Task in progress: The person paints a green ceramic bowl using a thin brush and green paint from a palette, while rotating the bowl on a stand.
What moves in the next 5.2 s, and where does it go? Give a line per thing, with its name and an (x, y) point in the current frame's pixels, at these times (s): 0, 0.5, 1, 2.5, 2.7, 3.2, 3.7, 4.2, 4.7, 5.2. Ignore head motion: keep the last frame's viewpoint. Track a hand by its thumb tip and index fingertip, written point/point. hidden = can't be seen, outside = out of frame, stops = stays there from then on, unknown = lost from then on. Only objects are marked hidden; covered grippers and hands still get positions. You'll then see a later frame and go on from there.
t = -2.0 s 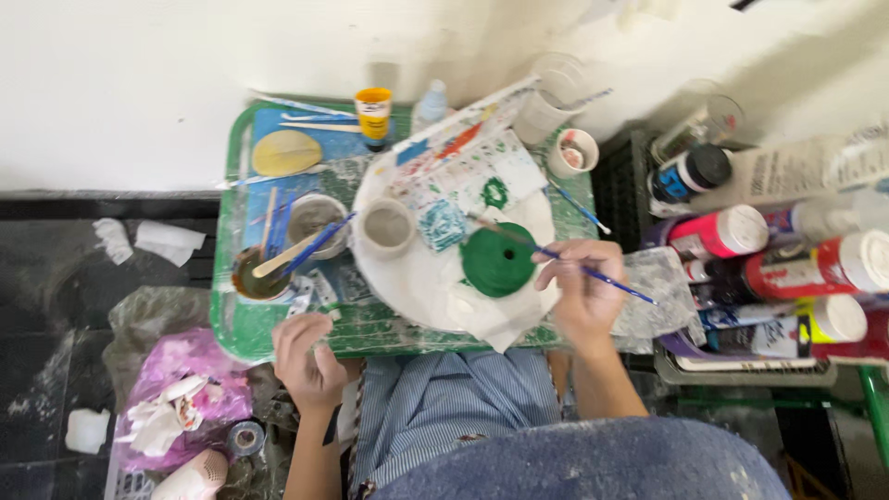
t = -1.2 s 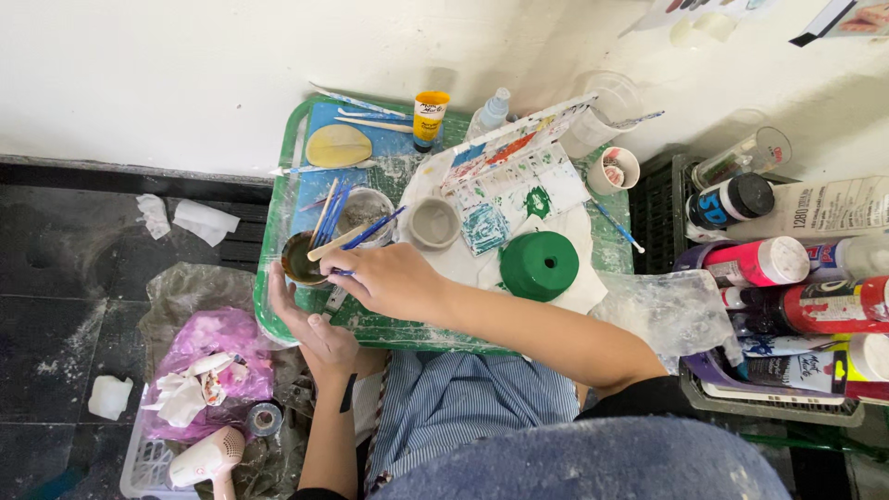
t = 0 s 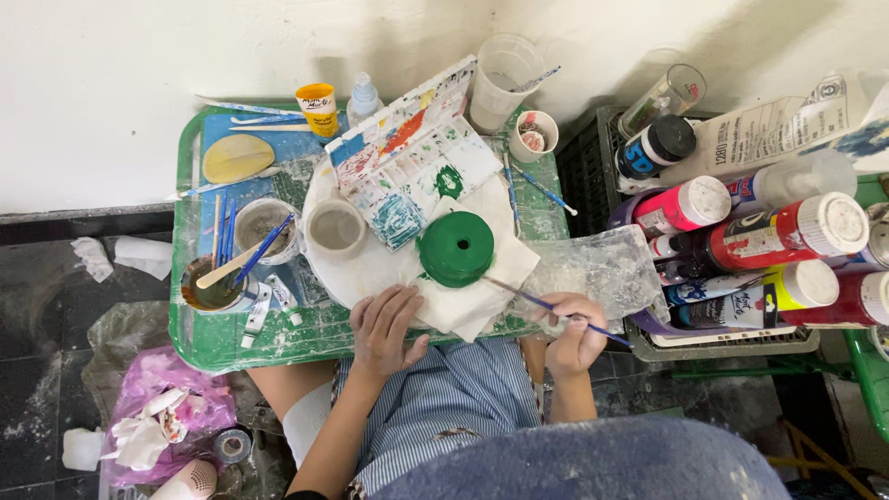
thin blue paintbrush: (556, 310) (509, 317) (552, 318) (562, 285) (544, 288) (569, 281) (538, 324) (506, 336) (550, 314) (540, 318)
green ceramic bowl: (456, 249) (456, 249) (456, 249) (456, 249) (456, 249) (456, 249) (448, 259) (440, 264) stops
white folding paint palette: (414, 156) (414, 156) (414, 156) (414, 156) (414, 156) (414, 156) (441, 160) stops
small gray clay pot: (335, 229) (335, 229) (335, 229) (335, 229) (335, 229) (335, 229) (341, 197) (345, 186) stops
white paper towel: (474, 297) (474, 297) (474, 297) (474, 297) (474, 297) (474, 297) (454, 303) (442, 313) stops
small translucent spray bottle: (364, 100) (364, 100) (364, 100) (364, 100) (364, 100) (364, 100) (409, 82) (429, 83) (418, 82) (418, 82)
left hand: (429, 331)/(417, 299) (431, 331)/(420, 301) (431, 331)/(422, 301) (432, 330)/(423, 301) (432, 330)/(424, 301) (431, 329)/(422, 299) (403, 324)/(378, 292) (413, 325)/(383, 295) stops
right hand: (577, 319)/(562, 310) (521, 318)/(510, 316) (569, 324)/(557, 319) (586, 282)/(575, 285) (564, 283)/(554, 287) (598, 279)/(586, 282) (548, 325)/(544, 322) (507, 335)/(502, 331) (568, 316)/(558, 311) (557, 318)/(547, 318)

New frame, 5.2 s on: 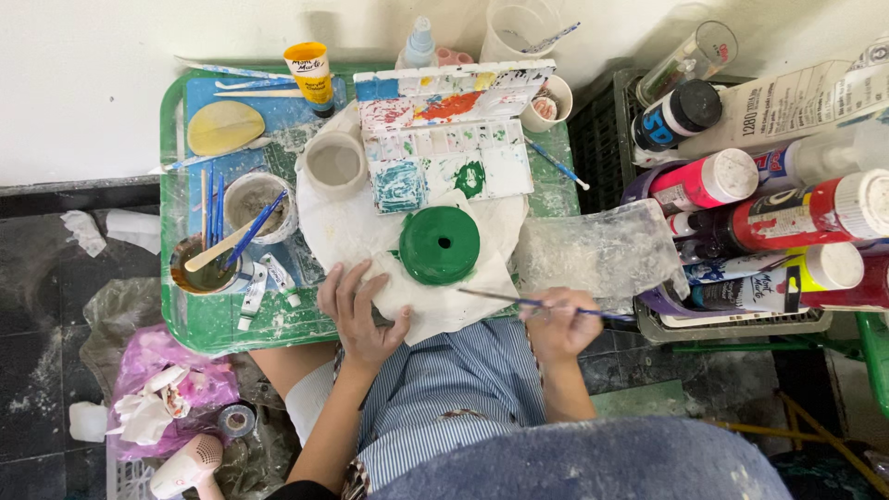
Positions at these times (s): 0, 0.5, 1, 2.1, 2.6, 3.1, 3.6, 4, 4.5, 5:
thin blue paintbrush: (545, 304) (524, 206) (529, 210) (500, 327) (512, 337) (542, 331) (575, 290) (579, 280) (549, 294) (541, 297)
green ceramic bowl: (439, 246) (439, 246) (439, 246) (439, 246) (439, 246) (447, 244) (453, 240) (458, 231) (458, 226) (459, 224)
white folding paint palette: (447, 135) (447, 135) (447, 135) (447, 135) (447, 135) (439, 134) (425, 132) (410, 131) (405, 127) (404, 126)
small gray clay pot: (333, 164) (333, 164) (333, 164) (333, 164) (333, 164) (332, 177) (329, 191) (329, 209) stops
white paper towel: (442, 300) (442, 300) (442, 300) (442, 300) (442, 300) (453, 297) (464, 291) (477, 281) (479, 274) (480, 272)
small translucent spray bottle: (418, 44) (418, 44) (418, 44) (418, 44) (418, 44) (403, 50) (382, 53) (357, 66) (348, 66) (346, 68)
left hand: (408, 305)/(382, 280) (404, 307)/(382, 282) (398, 305)/(385, 288) (400, 307)/(389, 288) (403, 308)/(391, 288) (406, 314)/(395, 290) (427, 327)/(423, 302) (432, 321)/(429, 294) (418, 314)/(412, 286) (432, 319)/(426, 286)
right hand: (563, 305)/(552, 304) (528, 206)/(518, 201) (540, 211)/(524, 208) (499, 332)/(490, 315) (509, 346)/(497, 324) (543, 335)/(522, 314) (583, 288)/(591, 287) (588, 279)/(590, 278) (556, 293)/(552, 287) (546, 293)/(538, 291)

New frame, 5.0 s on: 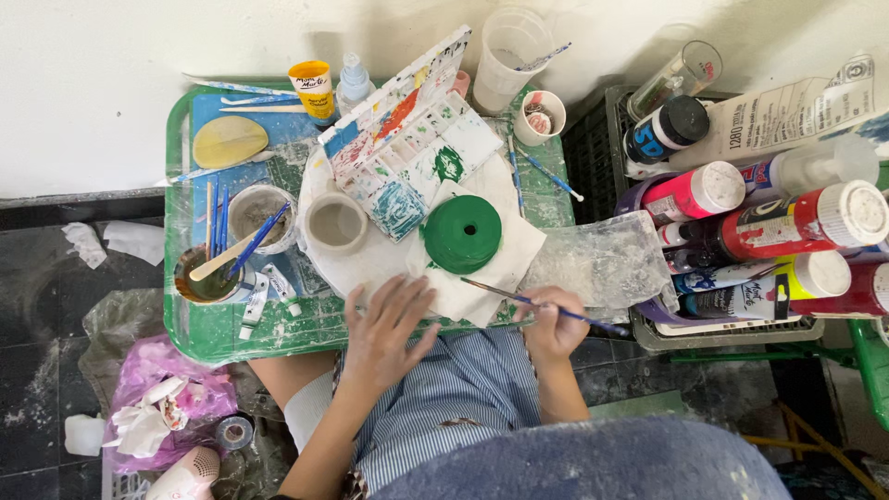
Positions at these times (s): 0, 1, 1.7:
thin blue paintbrush: (543, 306) (527, 286) (532, 294)
green ceramic bowl: (463, 233) (472, 220) (471, 213)
white folding paint palette: (408, 139) (397, 144) (391, 144)
small gray clay pot: (335, 224) (350, 245) (354, 254)
white paper towel: (483, 281) (497, 261) (496, 254)
small translucent spray bottle: (354, 83) (332, 103) (319, 117)
left hand: (435, 327)/(429, 295) (414, 333)/(403, 306) (361, 328)/(356, 313)
right hand: (548, 301)/(540, 299) (526, 279)/(518, 280) (535, 283)/(524, 288)

